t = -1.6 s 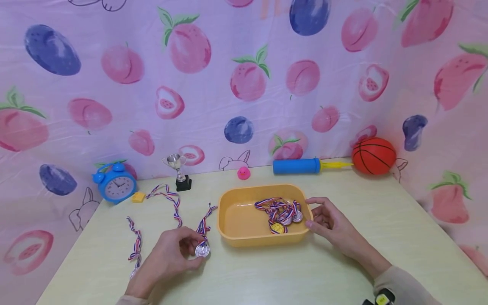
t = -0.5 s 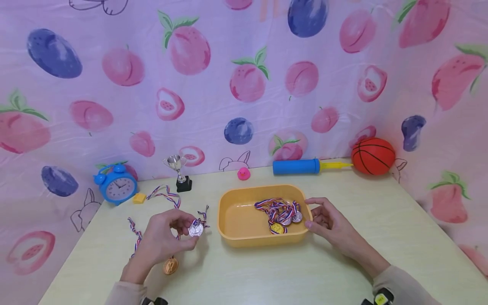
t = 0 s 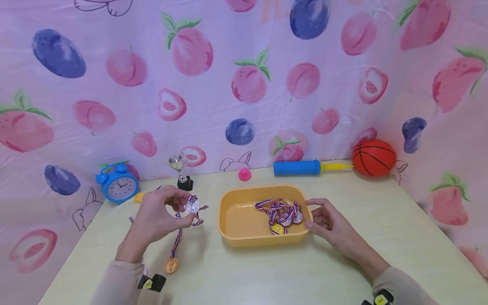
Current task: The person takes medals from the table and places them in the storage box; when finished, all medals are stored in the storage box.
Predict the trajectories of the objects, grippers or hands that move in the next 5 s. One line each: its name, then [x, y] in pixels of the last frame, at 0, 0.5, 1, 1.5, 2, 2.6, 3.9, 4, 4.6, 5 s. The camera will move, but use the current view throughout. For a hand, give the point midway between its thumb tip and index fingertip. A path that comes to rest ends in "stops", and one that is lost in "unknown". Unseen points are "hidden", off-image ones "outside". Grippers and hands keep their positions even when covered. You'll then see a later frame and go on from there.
silver medal with striped ribbon: [192, 206] [199, 190] [215, 180] [234, 187] [243, 196] [247, 232] stops
left hand: [197, 204] [204, 189] [218, 179] [235, 186] [245, 195] [248, 208] [200, 220] [195, 225] [181, 249] [182, 255]

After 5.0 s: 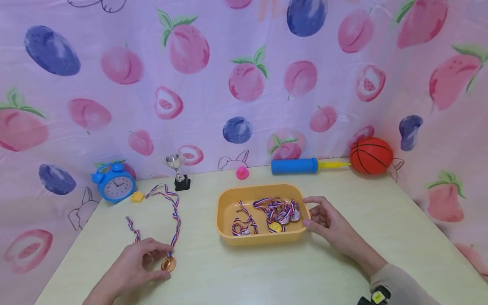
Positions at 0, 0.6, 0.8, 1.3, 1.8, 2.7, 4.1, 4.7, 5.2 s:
bronze medal with striped ribbon: [169, 264] [169, 265] [168, 266] [168, 266] [168, 266] [167, 251] [172, 211] [194, 193] [208, 182]
left hand: [179, 254] [178, 256] [177, 257] [177, 257] [178, 257] [176, 242] [181, 207] [202, 191] [214, 181]

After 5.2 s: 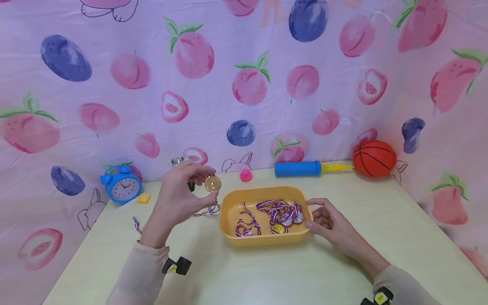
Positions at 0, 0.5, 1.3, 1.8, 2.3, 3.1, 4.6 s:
bronze medal with striped ribbon: [213, 184] [222, 166] [250, 139] [259, 160] [261, 189] [261, 221] [261, 221]
left hand: [218, 183] [227, 166] [254, 141] [261, 160] [262, 187] [260, 205] [165, 239]

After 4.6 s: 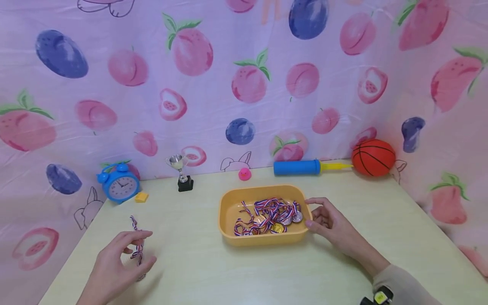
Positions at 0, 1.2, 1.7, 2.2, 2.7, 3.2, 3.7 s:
silver medal with striped ribbon: [140, 274] [142, 273] [144, 273] [142, 252] [152, 209] [188, 186] [223, 173]
left hand: [163, 238] [155, 261] [156, 263] [155, 243] [162, 206] [195, 184] [227, 173]

